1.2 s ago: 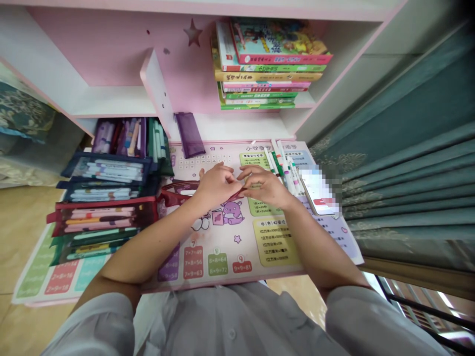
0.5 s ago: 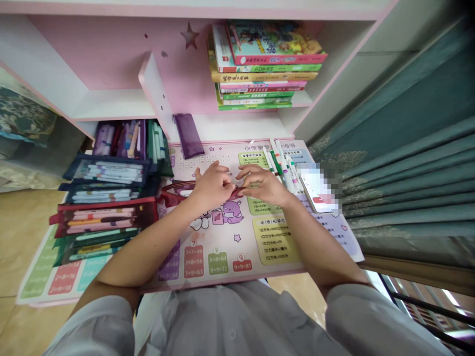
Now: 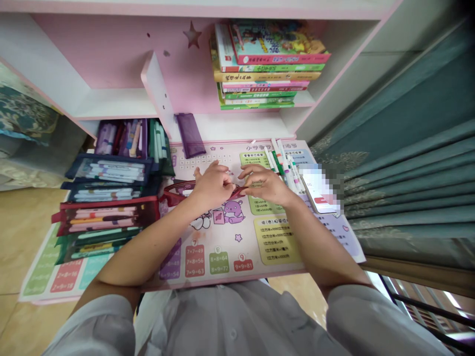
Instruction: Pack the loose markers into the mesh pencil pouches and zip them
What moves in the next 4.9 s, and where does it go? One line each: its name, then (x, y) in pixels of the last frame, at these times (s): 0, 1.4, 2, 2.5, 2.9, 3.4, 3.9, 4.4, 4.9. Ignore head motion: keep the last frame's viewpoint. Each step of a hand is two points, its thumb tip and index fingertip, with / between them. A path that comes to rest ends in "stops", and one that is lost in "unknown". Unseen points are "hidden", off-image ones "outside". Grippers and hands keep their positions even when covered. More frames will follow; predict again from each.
left hand: (231, 185)/(227, 195) (223, 187)/(219, 196) (220, 188)/(217, 196) (216, 189)/(215, 198) (214, 190)/(212, 199) (212, 191)/(209, 200) (209, 191)/(208, 200) (207, 191)/(206, 199) (204, 189)/(202, 198)
right hand: (241, 192)/(247, 192) (242, 191)/(248, 193) (242, 191)/(250, 194) (243, 191)/(251, 194) (242, 191)/(251, 195) (243, 192)/(252, 196) (243, 192)/(252, 196) (245, 192)/(255, 196) (246, 191)/(257, 194)

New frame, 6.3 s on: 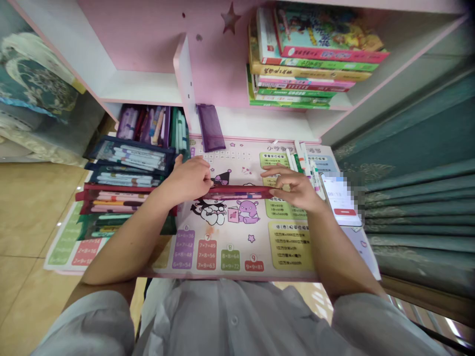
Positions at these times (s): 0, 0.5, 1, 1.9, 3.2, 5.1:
red mesh pencil pouch: (232, 192) (232, 191) (233, 190) (234, 188) (217, 199) (142, 137)
left hand: (210, 181)/(206, 188) (204, 180)/(198, 188) (199, 177)/(193, 185) (192, 174)/(187, 181) (169, 193)/(172, 194) (123, 122)/(111, 119)
right hand: (270, 191)/(281, 196) (270, 190)/(282, 196) (271, 190)/(283, 195) (271, 190)/(285, 194) (254, 201)/(260, 202) (205, 141)/(208, 143)

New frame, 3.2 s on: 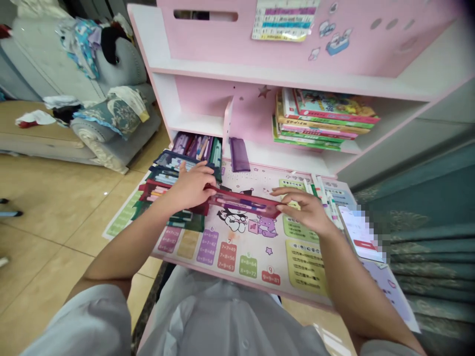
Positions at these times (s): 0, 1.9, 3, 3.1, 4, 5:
red mesh pencil pouch: (245, 203) (193, 153) stops
purple mesh pencil pouch: (239, 154) (238, 153) (251, 168) (256, 176) (264, 213) (265, 218)
left hand: (212, 190)/(213, 192) (186, 140)/(177, 138) (231, 186)/(229, 176) (230, 187)/(228, 171) (237, 213)/(235, 214) (239, 218)/(237, 218)
right hand: (277, 206)/(282, 209) (238, 161)/(239, 163) (279, 177)/(274, 181) (292, 186)/(284, 189) (248, 209)/(249, 208) (244, 210)/(247, 214)

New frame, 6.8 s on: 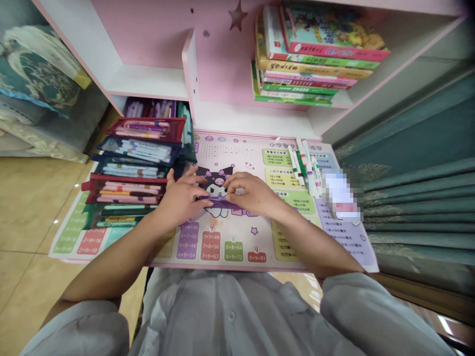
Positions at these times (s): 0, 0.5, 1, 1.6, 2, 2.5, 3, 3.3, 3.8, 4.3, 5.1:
purple mesh pencil pouch: (239, 205) (236, 202) (233, 199) (232, 197) stops
left hand: (211, 203)/(209, 202) (205, 199)/(204, 199) (203, 198)/(202, 198) (199, 196)/(197, 196) (197, 195)/(195, 194) (196, 197)/(195, 196) (195, 197)/(194, 196) (196, 197)/(195, 197) (195, 198)/(192, 198) stops
right hand: (227, 196)/(230, 200) (232, 193)/(238, 199) (238, 192)/(243, 197) (243, 188)/(248, 194) (245, 189)/(249, 194) (247, 189)/(252, 194) (250, 190)/(254, 195) (251, 191)/(255, 195) (253, 189)/(260, 193) (257, 188)/(264, 191) unknown

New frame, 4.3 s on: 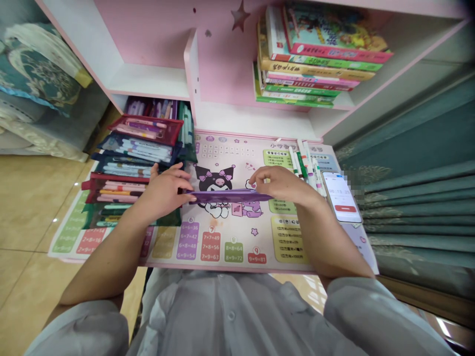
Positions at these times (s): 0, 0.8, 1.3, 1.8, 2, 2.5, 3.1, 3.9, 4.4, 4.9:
purple mesh pencil pouch: (232, 197) (232, 195) (232, 191) (232, 186) (233, 173) (240, 171) (232, 199) (232, 193) stops
white marker with green band: (293, 161) (293, 161) (293, 161) (293, 161) (293, 161) (293, 161) (293, 161) (293, 161) (291, 161) (265, 169)
left hand: (194, 198)/(192, 196) (194, 198)/(191, 198) (194, 199)/(192, 198) (197, 198)/(192, 200) (206, 192)/(198, 199) (223, 202)/(215, 208) (221, 195)/(215, 205) (223, 190)/(218, 199) stops

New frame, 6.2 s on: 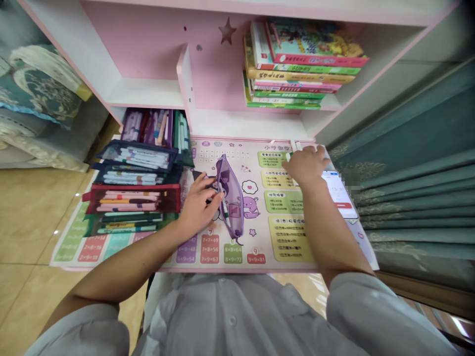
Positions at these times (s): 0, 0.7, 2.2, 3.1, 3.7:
white marker with green band: (290, 166) (285, 169) (228, 202) stops
green marker: hidden hidden hidden (281, 164) (230, 194)
right hand: (284, 163)/(291, 159) (279, 166)/(290, 163) (251, 165)/(254, 167) (277, 163)/(283, 163) (230, 197)/(237, 203)

